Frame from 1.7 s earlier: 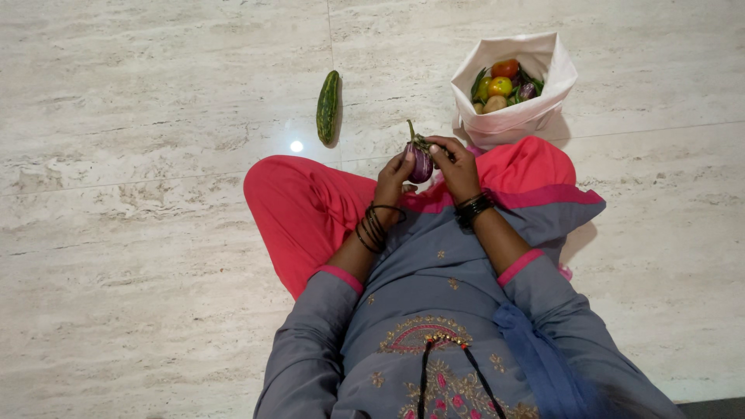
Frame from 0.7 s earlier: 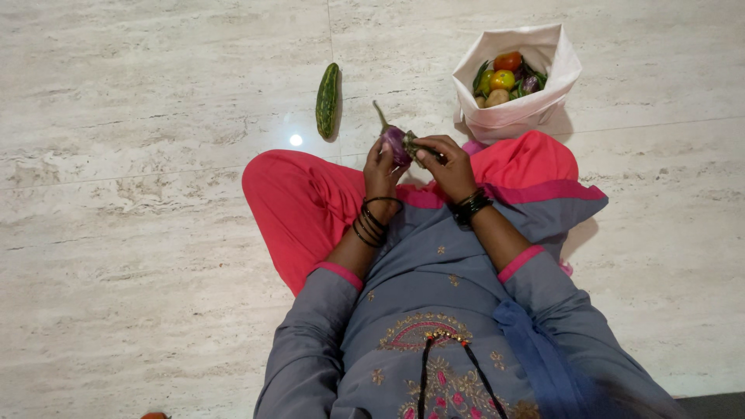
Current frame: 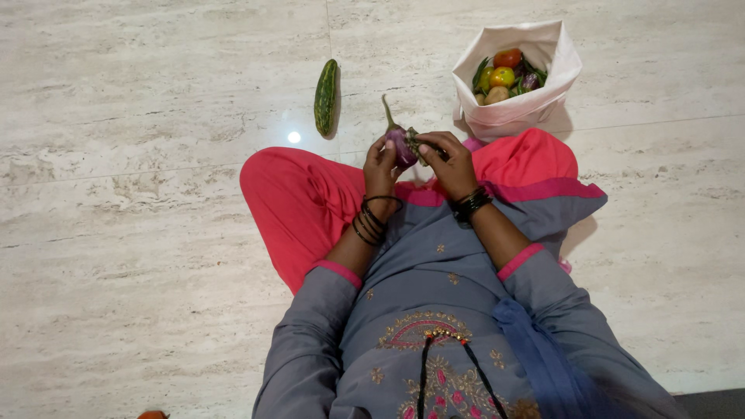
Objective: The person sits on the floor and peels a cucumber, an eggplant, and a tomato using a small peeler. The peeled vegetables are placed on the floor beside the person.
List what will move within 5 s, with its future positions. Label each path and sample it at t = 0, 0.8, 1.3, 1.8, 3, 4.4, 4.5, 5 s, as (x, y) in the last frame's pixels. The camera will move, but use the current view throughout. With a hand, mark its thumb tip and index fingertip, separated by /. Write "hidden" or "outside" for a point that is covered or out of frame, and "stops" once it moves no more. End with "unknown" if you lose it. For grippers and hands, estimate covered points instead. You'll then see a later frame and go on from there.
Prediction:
small purple eggplant: (399, 147) (401, 149) (417, 157) (391, 144) (395, 145) (408, 154) (393, 145) (417, 154)
left hand: (389, 142)/(393, 136) (389, 144)/(394, 136) (407, 148)/(416, 149) (383, 141)/(395, 139) (386, 143)/(391, 137) (402, 148)/(403, 135) (385, 145)/(385, 135) (406, 147)/(411, 141)
right hand: (424, 150)/(419, 141) (419, 154)/(418, 141) (431, 143)/(426, 134) (414, 162)/(411, 149) (419, 155)/(415, 146) (426, 148)/(422, 139) (417, 158)/(413, 147) (432, 141)/(427, 132)

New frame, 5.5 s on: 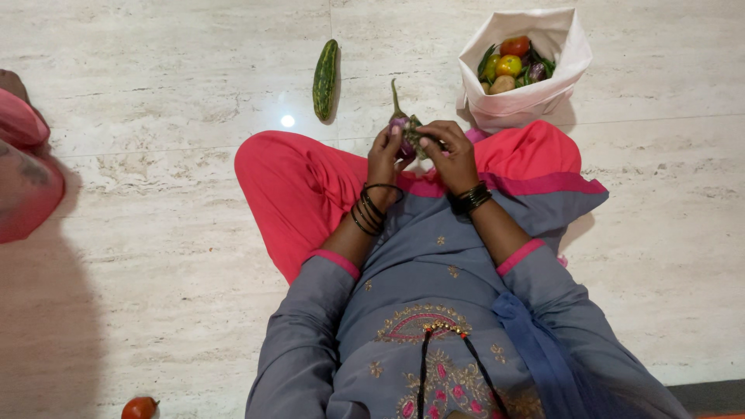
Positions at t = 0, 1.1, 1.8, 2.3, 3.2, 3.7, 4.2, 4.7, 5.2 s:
small purple eggplant: (403, 134) (408, 139) (413, 142) (410, 143) (420, 147) (403, 140) (388, 136) (414, 146) (418, 145)
small peeler with green peel on it: (424, 136) (430, 133) (436, 134) (431, 137) (437, 136) (426, 144) (413, 154) (432, 136) (437, 138)
left hand: (394, 129)/(403, 125) (398, 131)/(402, 123) (404, 134)/(407, 127) (401, 134)/(408, 130) (413, 142)/(416, 136) (398, 135)/(403, 130) (382, 134)/(386, 126) (405, 138)/(403, 130) (408, 138)/(414, 136)
right hand: (423, 142)/(421, 131) (430, 138)/(427, 126) (434, 134)/(430, 125) (432, 141)/(429, 130) (435, 135)/(430, 126) (426, 148)/(423, 135) (413, 161)/(410, 146) (430, 145)/(430, 130) (436, 141)/(433, 129)

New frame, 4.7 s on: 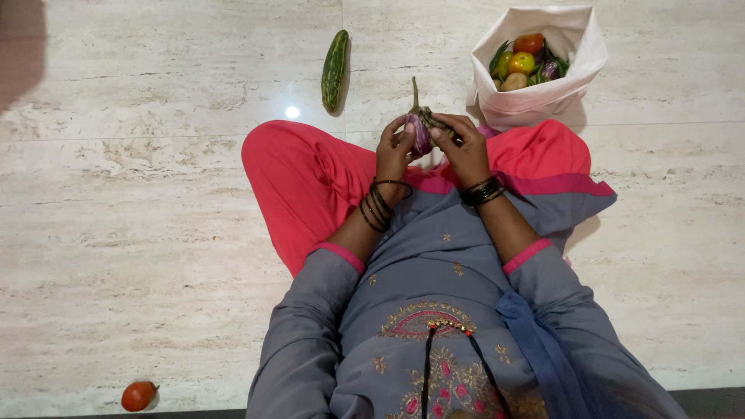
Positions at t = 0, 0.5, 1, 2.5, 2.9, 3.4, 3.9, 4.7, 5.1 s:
small purple eggplant: (418, 134) (422, 133) (397, 125) (399, 122) (411, 128) (424, 131) (397, 126) (405, 127) (399, 128)
small peeler with green peel on it: (438, 125) (442, 126) (421, 141) (423, 143) (434, 130) (445, 125) (421, 147) (428, 136) (426, 136)
left hand: (409, 126)/(407, 117) (412, 126)/(418, 123) (392, 120)/(398, 116) (390, 121)/(400, 120) (398, 125)/(401, 120) (412, 125)/(420, 126) (392, 125)/(396, 123) (395, 121)/(408, 120) (386, 123)/(394, 118)
right hand: (435, 134)/(435, 118) (441, 129)/(438, 117) (420, 150)/(419, 131) (426, 148)/(420, 134) (435, 136)/(431, 121) (444, 127)/(441, 115) (423, 153)/(418, 139) (431, 142)/(426, 129) (426, 142)/(422, 127)

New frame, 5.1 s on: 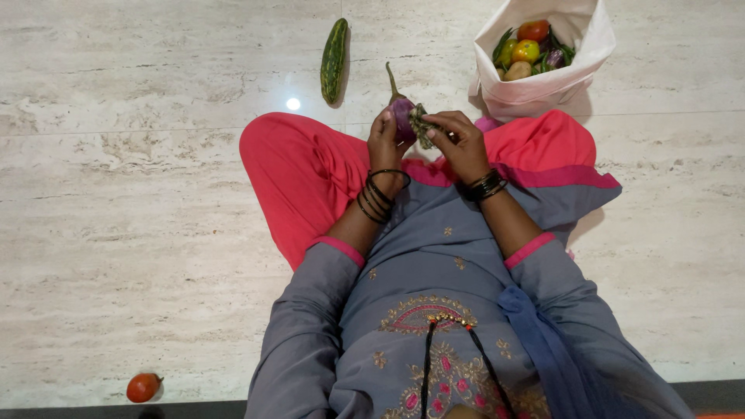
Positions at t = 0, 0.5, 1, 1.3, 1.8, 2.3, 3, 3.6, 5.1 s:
small purple eggplant: (402, 119) (426, 129) (398, 116) (422, 126) (406, 119) (394, 117) (399, 116) (403, 117) (397, 118)
small peeler with green peel on it: (430, 127) (445, 120) (422, 138) (441, 116) (430, 131) (419, 138) (423, 137) (432, 125) (422, 134)
left hand: (388, 114)/(397, 109) (413, 117)/(422, 116) (389, 112)/(401, 109) (410, 115)/(417, 112) (397, 115)/(409, 115) (385, 114)/(388, 110) (390, 114)/(395, 110) (393, 114)/(398, 112) (385, 113)/(392, 107)
right hand: (430, 134)/(426, 118) (444, 123)/(441, 110) (424, 143)/(419, 129) (442, 119)/(438, 108) (432, 137)/(428, 120) (420, 148)/(416, 132) (425, 144)/(420, 129) (430, 131)/(429, 117) (423, 143)/(419, 127)

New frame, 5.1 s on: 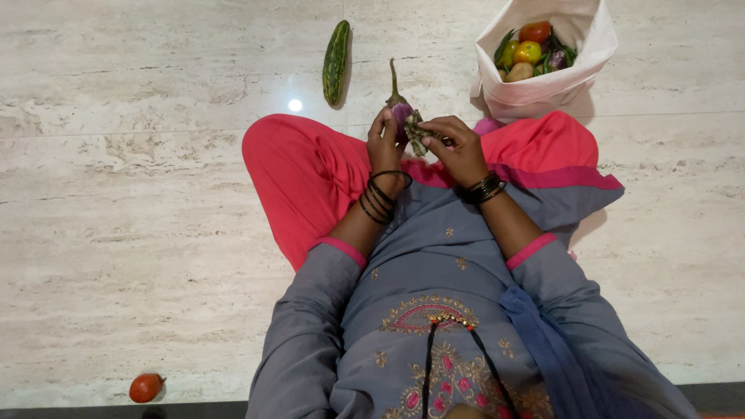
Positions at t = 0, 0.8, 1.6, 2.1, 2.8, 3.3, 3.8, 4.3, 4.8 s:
small purple eggplant: (400, 118) (397, 117) (394, 119) (411, 124) (417, 126) (425, 126) (399, 118) (399, 122) (421, 131)
small peeler with green peel on it: (425, 134) (425, 135) (423, 134) (433, 123) (439, 123) (443, 116) (423, 134) (428, 131) (441, 122)
left hand: (389, 113)/(395, 106) (384, 113)/(396, 109) (386, 114)/(395, 113) (398, 115)/(402, 112) (402, 117)/(407, 109) (412, 115)/(420, 110) (392, 111)/(399, 106) (395, 114)/(396, 107) (409, 117)/(409, 110)
right hand: (426, 142)/(423, 127) (428, 143)/(422, 127) (427, 144)/(421, 125) (431, 133)/(432, 112) (437, 130)/(435, 114) (442, 122)/(441, 107) (428, 143)/(419, 127) (429, 139)/(423, 123) (439, 127)/(436, 114)

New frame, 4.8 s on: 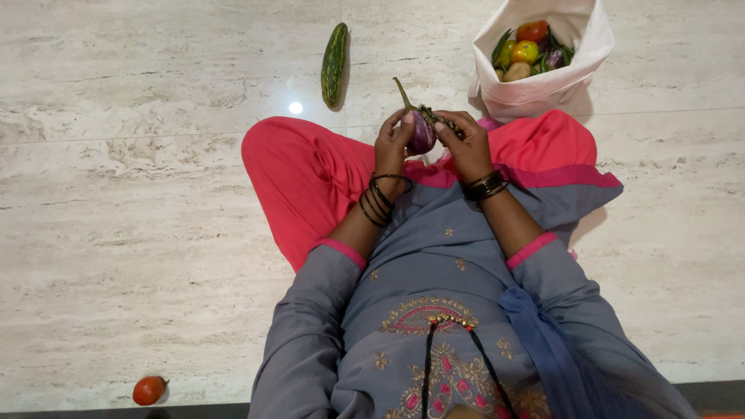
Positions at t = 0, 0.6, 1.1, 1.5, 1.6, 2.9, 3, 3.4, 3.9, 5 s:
small purple eggplant: (419, 130) (411, 124) (392, 119) (421, 124) (412, 120) (422, 126) (406, 120) (419, 128) (391, 119) (424, 129)
small peeler with green peel on it: (439, 121) (433, 123) (419, 137) (442, 116) (437, 119) (442, 116) (433, 123) (437, 120) (418, 139) (444, 118)
left hand: (407, 117)/(407, 110) (404, 116)/(412, 114) (387, 114)/(387, 110) (409, 118)/(411, 109) (403, 117)/(404, 107) (410, 118)/(415, 115) (396, 116)/(401, 112) (407, 117)/(416, 115) (383, 112)/(394, 110) (417, 119)/(421, 116)
right hand: (437, 127)/(434, 114) (434, 132)/(431, 116) (422, 147)/(416, 129) (439, 124)/(437, 110) (434, 128)/(434, 113) (440, 123)/(439, 111) (431, 132)/(429, 119) (438, 127)/(434, 114) (421, 147)/(415, 131) (442, 123)/(439, 111)

